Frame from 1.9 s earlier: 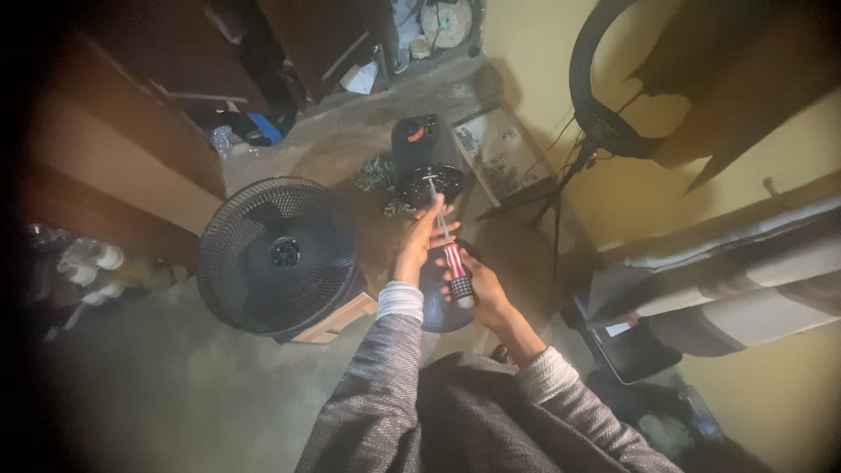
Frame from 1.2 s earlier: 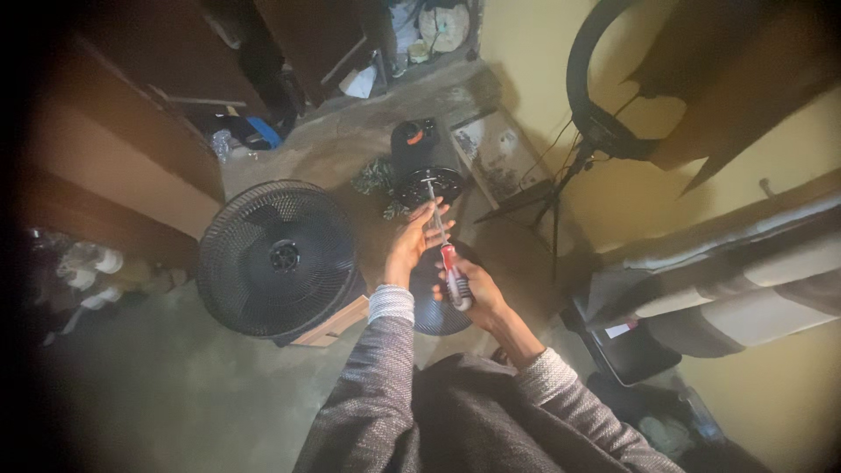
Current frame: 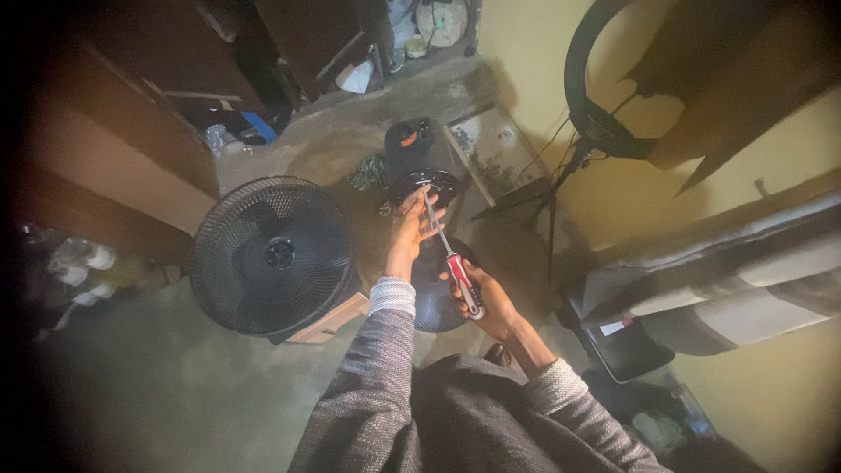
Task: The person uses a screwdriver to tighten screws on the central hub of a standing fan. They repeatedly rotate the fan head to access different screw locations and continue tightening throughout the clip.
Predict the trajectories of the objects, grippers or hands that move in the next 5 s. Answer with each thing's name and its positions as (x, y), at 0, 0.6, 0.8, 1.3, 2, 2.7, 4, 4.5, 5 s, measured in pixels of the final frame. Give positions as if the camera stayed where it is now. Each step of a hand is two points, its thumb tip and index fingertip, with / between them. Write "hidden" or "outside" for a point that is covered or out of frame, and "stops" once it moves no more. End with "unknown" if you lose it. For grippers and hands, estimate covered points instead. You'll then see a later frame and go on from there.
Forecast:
screwdriver with red and white striped handle: (451, 256) (415, 272) (366, 269) (314, 252) (316, 274) (315, 276) (311, 264) (263, 217) (253, 185)
left hand: (419, 195)/(427, 188) (377, 253)/(378, 244) (339, 289)/(342, 282) (299, 291)/(302, 289) (327, 292)/(324, 286) (320, 282)/(319, 277) (327, 284)/(329, 280) (257, 238)/(273, 240) (206, 195)/(212, 186)
right hand: (469, 263)/(447, 278) (412, 304)/(408, 301) (366, 293)/(361, 290) (315, 265)/(314, 262) (320, 276)/(328, 277) (318, 280)/(328, 275) (315, 269)/(323, 269) (262, 236)/(262, 231) (252, 201)/(259, 203)

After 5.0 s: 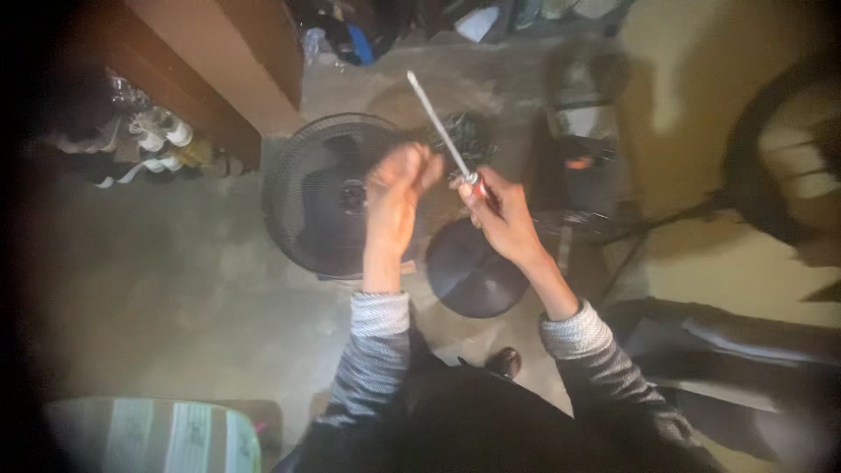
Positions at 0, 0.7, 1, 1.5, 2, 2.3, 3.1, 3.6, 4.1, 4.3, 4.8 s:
screwdriver with red and white striped handle: (464, 169) (527, 256) (522, 261) (523, 280) (551, 306) (550, 301) (544, 290) (542, 285) (541, 283) (541, 283) (532, 279)
small metal screw: hidden (473, 172) (469, 168) (502, 176) (541, 219) (539, 216) (549, 219) hidden hidden hidden hidden
left hand: (412, 161)/(418, 152) (459, 179)/(467, 168) (459, 171)/(465, 162) (496, 177)/(506, 171) (535, 220)/(542, 216) (532, 225)/(537, 220) (527, 223)/(533, 212) (518, 223)/(529, 212) (511, 217)/(512, 221) (513, 217)/(516, 224) (519, 230)/(520, 231)
right hand: (460, 188)/(460, 188) (524, 273)/(529, 267) (514, 275)/(534, 280) (516, 292)/(521, 308) (553, 312)/(548, 331) (551, 306)/(547, 326) (548, 290)/(537, 312) (545, 284)/(537, 304) (539, 292)/(528, 294) stops

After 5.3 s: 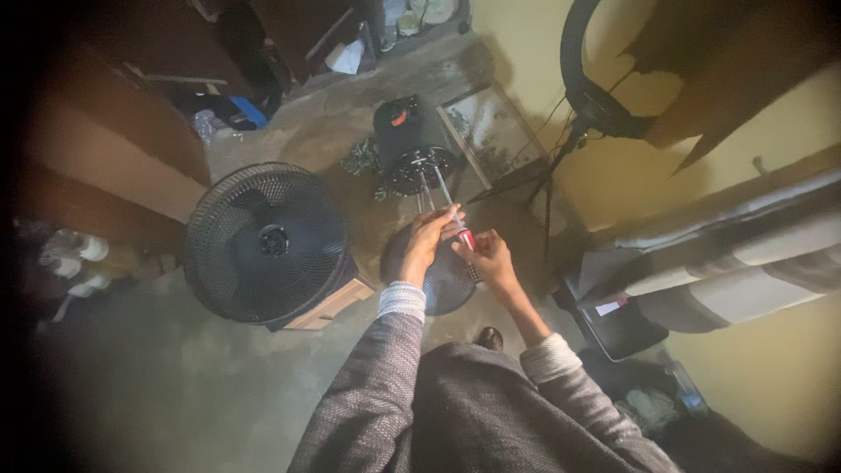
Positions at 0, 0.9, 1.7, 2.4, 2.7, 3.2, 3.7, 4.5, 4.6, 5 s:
left hand: (453, 211)/(457, 209) (435, 195)/(441, 198) (439, 199)/(429, 196) (436, 200)/(430, 197) (436, 200)/(428, 197) (434, 203)/(429, 199) (435, 203)/(429, 199) (436, 204)/(427, 193) stops
right hand: (463, 241)/(469, 243) (466, 232)/(458, 241) (471, 234)/(455, 250) (454, 244)/(454, 249) (465, 238)/(446, 248) (464, 233)/(448, 243) (464, 241)/(446, 242) (458, 242)/(453, 247) stops

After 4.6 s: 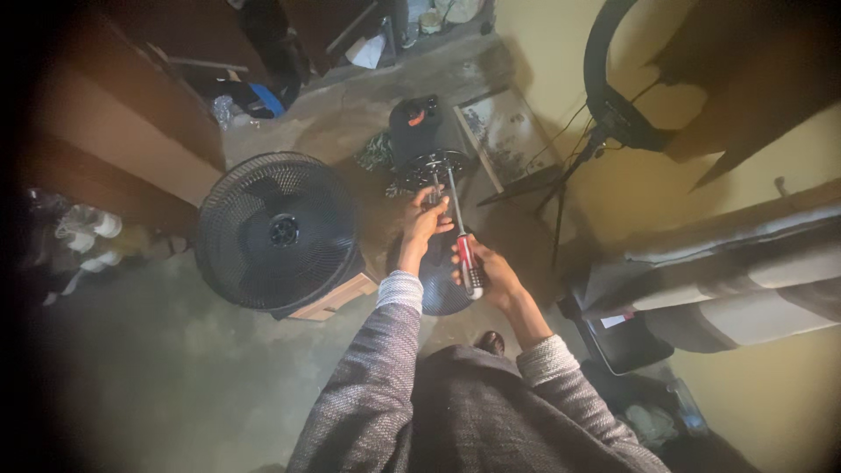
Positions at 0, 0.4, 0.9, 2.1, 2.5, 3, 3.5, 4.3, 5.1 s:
right hand: (474, 240)/(457, 248) (473, 243)/(462, 246) (471, 242)/(462, 247) (478, 256)/(464, 264) (460, 249)/(452, 260) (464, 244)/(452, 254) stops

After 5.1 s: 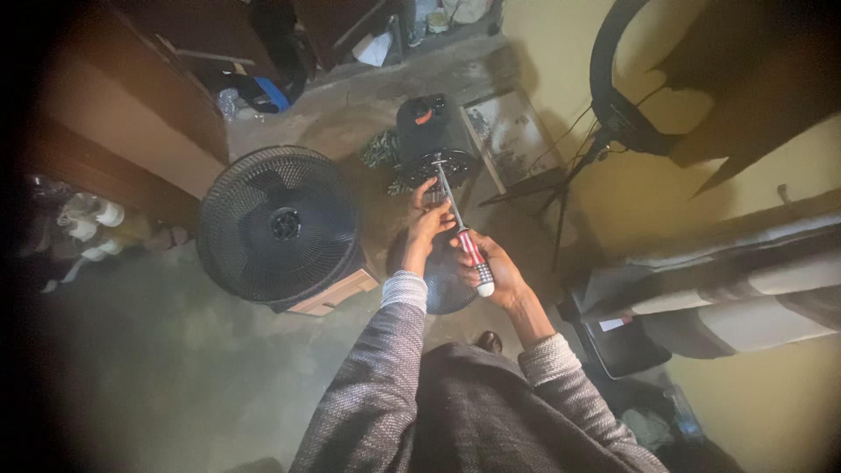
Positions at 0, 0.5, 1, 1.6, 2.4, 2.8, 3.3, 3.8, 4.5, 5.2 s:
screwdriver with red and white striped handle: (463, 230) (461, 233) (474, 235) (472, 234) (468, 236) (472, 236) (470, 236) (477, 233) (474, 235) (481, 237)
left hand: (449, 202)/(436, 180) (449, 202)/(435, 179) (450, 198)/(434, 181) (450, 199)/(434, 181) (452, 200)/(436, 182) (449, 200)/(447, 185) (446, 202)/(451, 180) (452, 203)/(459, 212) (452, 204)/(452, 213) (454, 205)/(442, 190)
right hand: (473, 235)/(454, 247) (474, 241)/(453, 249) (481, 249)/(465, 252) (480, 247)/(463, 249) (476, 248)/(464, 251) (485, 245)/(464, 252) (482, 251)/(469, 252) (480, 245)/(476, 247) (482, 240)/(472, 245) (492, 243)/(475, 253)

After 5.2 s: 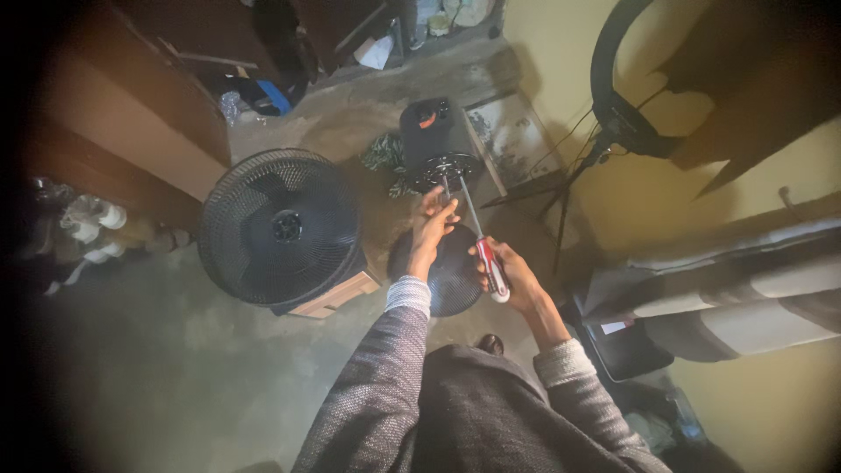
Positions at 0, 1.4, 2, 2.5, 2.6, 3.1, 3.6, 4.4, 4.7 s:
screwdriver with red and white striped handle: (481, 238) (499, 180) (490, 181) (494, 183) (493, 183) (490, 182) (490, 183) (484, 192) (485, 192)
black standing fan motor head with orange knob: (438, 145) (444, 157) (439, 161) (441, 163) (441, 163) (440, 162) (438, 160) (445, 156) (447, 155)
left hand: (454, 206)/(442, 191) (462, 215)/(409, 186) (431, 197)/(407, 195) (429, 201)/(409, 203) (430, 203)/(410, 203) (425, 199)/(404, 194) (433, 203)/(422, 202) stops
right hand: (492, 244)/(475, 254) (475, 185)/(493, 184) (470, 191)/(488, 185) (468, 190)/(488, 188) (468, 190)/(488, 191) (470, 188)/(480, 180) (467, 190)/(483, 191) (467, 198)/(472, 196) (468, 196)/(475, 197)

